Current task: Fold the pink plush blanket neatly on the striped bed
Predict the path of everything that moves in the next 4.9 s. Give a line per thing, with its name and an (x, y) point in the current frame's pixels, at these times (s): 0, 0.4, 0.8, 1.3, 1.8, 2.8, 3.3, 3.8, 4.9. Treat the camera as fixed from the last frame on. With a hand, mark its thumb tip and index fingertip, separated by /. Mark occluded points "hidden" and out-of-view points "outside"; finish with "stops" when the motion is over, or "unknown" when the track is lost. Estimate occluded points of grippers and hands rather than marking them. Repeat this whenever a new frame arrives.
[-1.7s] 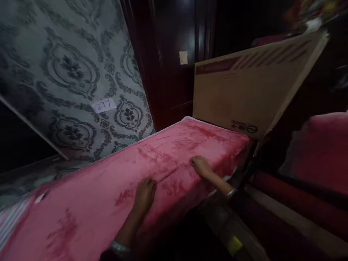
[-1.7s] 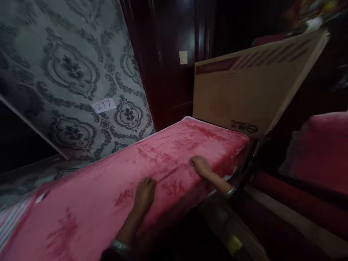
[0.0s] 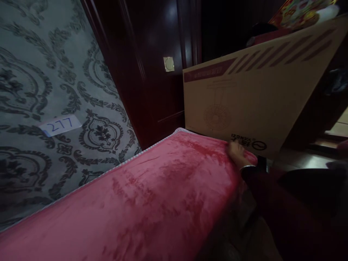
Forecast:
pink plush blanket: (147, 203) (148, 217) (148, 217) (148, 217) (148, 217) (147, 230) (147, 224) (147, 224) hidden
left hand: (168, 208)/(168, 191) (146, 230)/(147, 209) (147, 234)/(148, 212) (154, 237)/(151, 213) outside outside outside unknown
right hand: (231, 147)/(229, 146) (206, 148)/(207, 142) (205, 152)/(204, 146) (173, 181)/(169, 172) (158, 209)/(155, 200) (123, 246)/(123, 255) outside/(115, 248) outside/(127, 250) outside/(117, 259)

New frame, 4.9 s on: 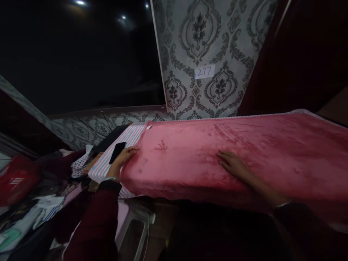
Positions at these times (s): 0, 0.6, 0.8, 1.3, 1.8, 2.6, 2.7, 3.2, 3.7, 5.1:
pink plush blanket: hidden (235, 160) (234, 161) (236, 158) (237, 159) (241, 134) (245, 132) (245, 121) (220, 148) (241, 148)
right hand: (220, 161)/(216, 156) (216, 162)/(212, 156) (215, 162)/(212, 154) (208, 163)/(207, 147) (222, 145)/(217, 146) (256, 89)/(255, 88) (266, 82)/(264, 81) (292, 45)/(287, 52) (205, 117)/(207, 119) (232, 159)/(223, 151)

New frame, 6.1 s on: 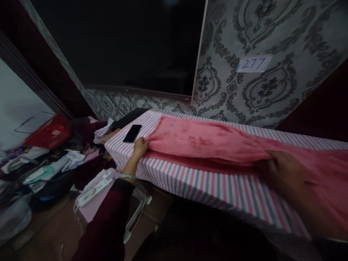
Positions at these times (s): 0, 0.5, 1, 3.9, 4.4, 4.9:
pink plush blanket: (261, 152) (265, 157) (278, 162) (240, 164) (256, 153) (205, 155)
right hand: (266, 160)/(260, 154) (251, 172)/(246, 164) (260, 171)/(251, 166) outside (338, 153)/(332, 158) (247, 194)/(254, 193)

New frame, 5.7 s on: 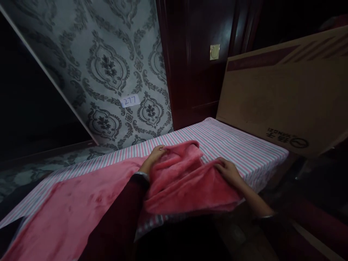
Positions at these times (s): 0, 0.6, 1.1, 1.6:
pink plush blanket: (128, 192) (119, 196) (125, 195) (131, 191)
left hand: (168, 149)/(166, 150) (184, 149)/(188, 150) (178, 170)/(179, 160) (176, 164)/(183, 157)
right hand: (215, 164)/(214, 165) (188, 153)/(185, 152) (210, 125)/(210, 124) (235, 118)/(238, 117)

